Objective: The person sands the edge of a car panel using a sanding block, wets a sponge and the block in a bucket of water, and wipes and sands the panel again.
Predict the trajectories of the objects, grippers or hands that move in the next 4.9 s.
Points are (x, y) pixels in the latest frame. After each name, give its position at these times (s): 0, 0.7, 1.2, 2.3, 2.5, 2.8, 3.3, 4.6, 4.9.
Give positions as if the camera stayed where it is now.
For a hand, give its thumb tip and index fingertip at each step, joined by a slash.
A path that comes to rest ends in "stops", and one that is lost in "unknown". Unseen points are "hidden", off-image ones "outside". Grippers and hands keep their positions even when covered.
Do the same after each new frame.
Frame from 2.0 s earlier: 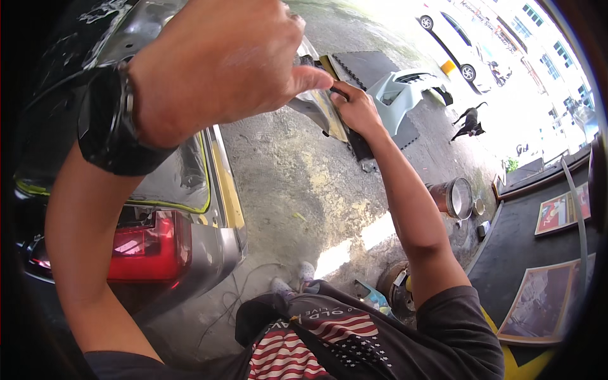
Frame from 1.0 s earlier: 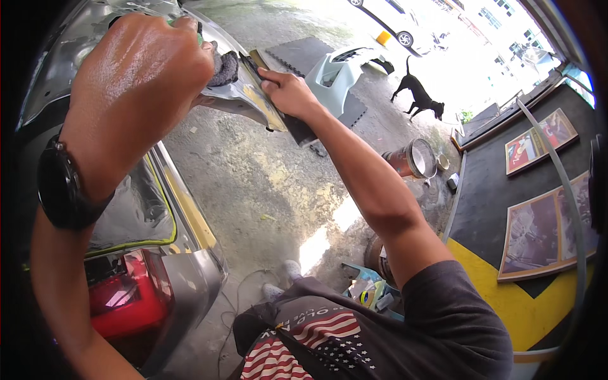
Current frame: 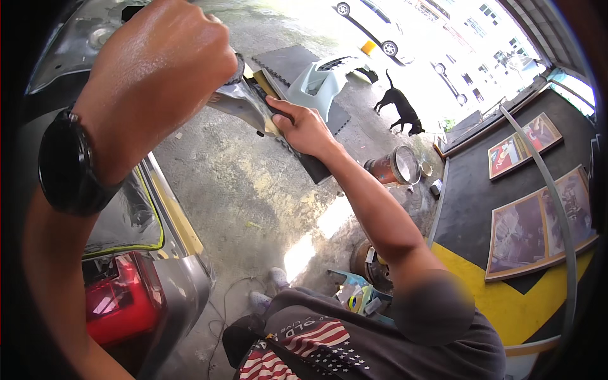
long black sanding block: (293, 128) (269, 100) (276, 116) (270, 97) (271, 108) (264, 91) (264, 88) (264, 87) (278, 120)
green and grey sponge cloth: (237, 66) (212, 54) (217, 56) (213, 56) (212, 53) (212, 55) (216, 55) (211, 54) (210, 54)
silver car trunk lid panel: (105, 33) (165, 6) (158, 7) (160, 6) (164, 1) (164, 4) (154, 7) (159, 5) (159, 5)
left hand: (197, 72)/(207, 52) (187, 62)/(184, 65) (186, 69)/(189, 63) (187, 69)/(188, 68) (188, 68)/(187, 68) (191, 68)/(190, 65) (186, 75)/(188, 70) (188, 74)/(188, 75) (187, 73)/(185, 76)
right hand: (271, 107)/(266, 93) (261, 93)/(255, 81) (263, 101)/(257, 87) (261, 93)/(255, 80) (262, 97)/(254, 85) (258, 90)/(251, 79) (256, 87)/(252, 76) (253, 84)/(250, 72) (258, 100)/(252, 87)

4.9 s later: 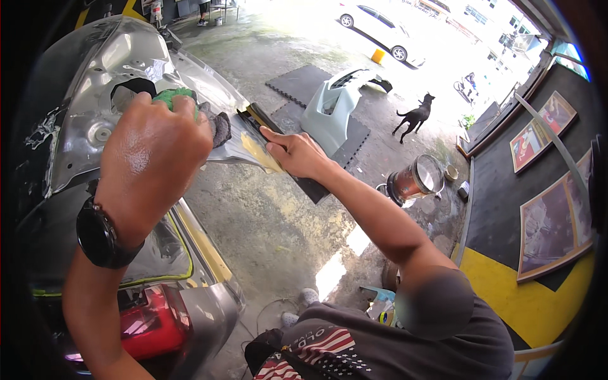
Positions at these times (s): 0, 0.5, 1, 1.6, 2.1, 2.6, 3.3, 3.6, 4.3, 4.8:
long black sanding block: (286, 153) (286, 152) (279, 137) (271, 122) (271, 130) (277, 144) (278, 132) (294, 160) (317, 159) (335, 175)
green and grey sponge cloth: (199, 115) (200, 115) (203, 118) (203, 117) (200, 116) (201, 117) (205, 118) (222, 122) hidden hidden
silver car trunk lid panel: (143, 80) (144, 80) (141, 82) (141, 81) (144, 78) (145, 76) (141, 82) (136, 81) (223, 184) (221, 196)
left hand: (183, 136)/(182, 138) (182, 136)/(183, 135) (185, 134)/(183, 134) (183, 135)/(184, 135) (183, 134)/(182, 135) (184, 136)/(184, 137) (183, 134)/(182, 137) (186, 138)/(187, 133) (202, 148)/(197, 146) (205, 146)/(199, 143)
right hand: (263, 137)/(258, 124) (267, 140)/(261, 128) (262, 129)/(258, 118) (261, 122)/(258, 110) (260, 127)/(255, 115) (264, 137)/(258, 126) (264, 130)/(262, 117) (272, 141)/(267, 127) (283, 134)/(280, 120) (296, 136)/(293, 127)

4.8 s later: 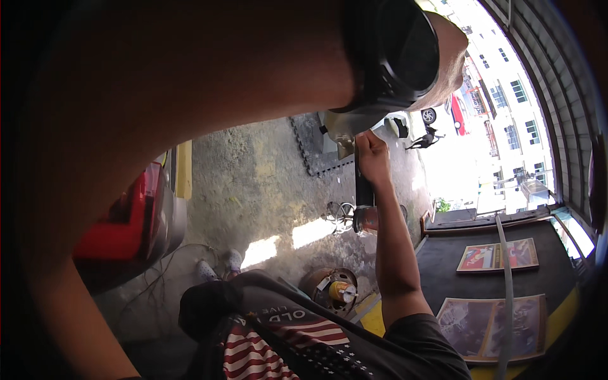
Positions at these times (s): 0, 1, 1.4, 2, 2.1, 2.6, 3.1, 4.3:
long black sanding block: (363, 173) (350, 157) (352, 133) (352, 116) (344, 103) (350, 116) (342, 128) (343, 113)
green and grey sponge cloth: hidden (385, 78) (382, 68) (379, 58) (379, 56) (377, 52) stops
silver car trunk lid panel: (346, 124) outside outside stops
left hand: (382, 79)/(376, 72) (367, 52)/(367, 53) (365, 51)/(363, 50) (360, 50)/(356, 50) (359, 49)/(356, 51) (354, 48)/(354, 51) (347, 46)/(350, 48) (354, 43)/(355, 45)
right hand: (359, 121)/(358, 112) (346, 129)/(346, 113) (347, 116)/(346, 102) (346, 96)/(345, 84) (344, 94)/(343, 81) (342, 99)/(341, 86) (342, 100)/(340, 85) (344, 105)/(342, 91)

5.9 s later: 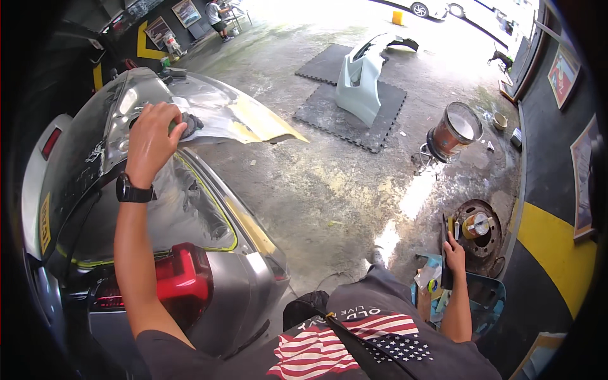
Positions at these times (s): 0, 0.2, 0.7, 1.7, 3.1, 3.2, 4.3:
long black sanding block: (447, 249) (450, 233) (447, 187) (432, 180) (310, 139) (312, 139) (264, 108)
green and grey sponge cloth: (188, 124) (213, 129) (241, 134) (249, 138) (178, 117) (179, 117) (181, 127)
silver car trunk lid panel: (181, 103) (180, 101) (185, 104) (187, 107) (201, 154) (202, 154) (154, 121)
left hand: (182, 125)/(174, 121) (209, 130)/(207, 124) (261, 146)/(254, 134) (263, 143)/(259, 134) (191, 131)/(180, 132) (191, 129)/(178, 129) (183, 150)/(175, 127)
right hand: (444, 242)/(448, 231) (447, 229)/(449, 218) (443, 185)/(441, 176) (429, 180)/(428, 164) (267, 114)/(262, 102) (267, 113)/(263, 101) (249, 109)/(250, 99)

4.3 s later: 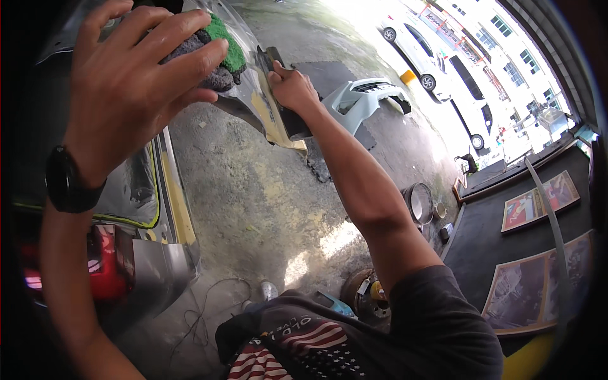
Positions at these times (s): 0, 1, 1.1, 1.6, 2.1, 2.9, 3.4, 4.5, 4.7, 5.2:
long black sanding block: (287, 95) (310, 141) (302, 123) (300, 110) (292, 96) (303, 121) (294, 103) (292, 118) (295, 111) (293, 97)
green and grey sponge cloth: (211, 53) (223, 57) (227, 67) (229, 68) (214, 52) (225, 66) (218, 56) stops
silver car trunk lid panel: (181, 11) (225, 110) (225, 111) (227, 110) (191, 12) (226, 108) (233, 110) (181, 5) (238, 104) (240, 104)
left hand: (184, 91)/(206, 47) (218, 90)/(222, 54) (214, 87)/(221, 51) (214, 83)/(218, 51) (189, 85)/(217, 46) (213, 87)/(222, 48) (202, 89)/(219, 47) (187, 87)/(218, 43) (188, 86)/(221, 43) (190, 89)/(222, 47)
right hand: (273, 85)/(278, 73) (286, 107)/(290, 92) (284, 100)/(289, 86) (282, 93)/(287, 80) (280, 86)/(286, 75) (283, 98)/(284, 86) (283, 89)/(285, 76) (279, 93)/(280, 79) (281, 93)/(282, 81) (283, 84)/(286, 73)

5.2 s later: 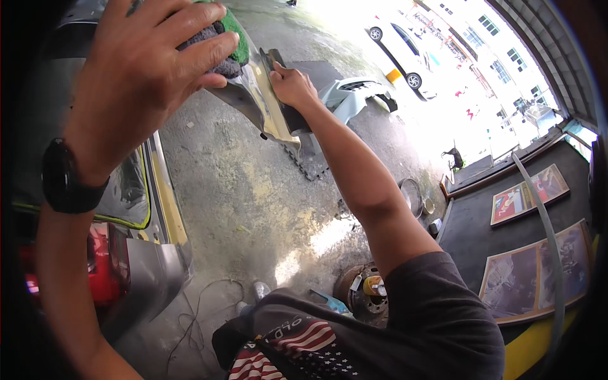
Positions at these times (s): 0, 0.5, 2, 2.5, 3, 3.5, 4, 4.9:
long black sanding block: (285, 93) (284, 91) (295, 131) (295, 114) (292, 100) (287, 94) (285, 101) (290, 114)
silver car trunk lid panel: (242, 93) hidden (241, 92) (234, 100) (232, 102) (242, 95) (228, 18) (239, 94)
right hand: (276, 80)/(278, 69) (272, 80)/(276, 69) (276, 99)/(275, 86) (278, 94)/(279, 83) (280, 89)/(283, 79) (276, 83)/(279, 73) (274, 85)/(273, 75) (275, 90)/(280, 80)

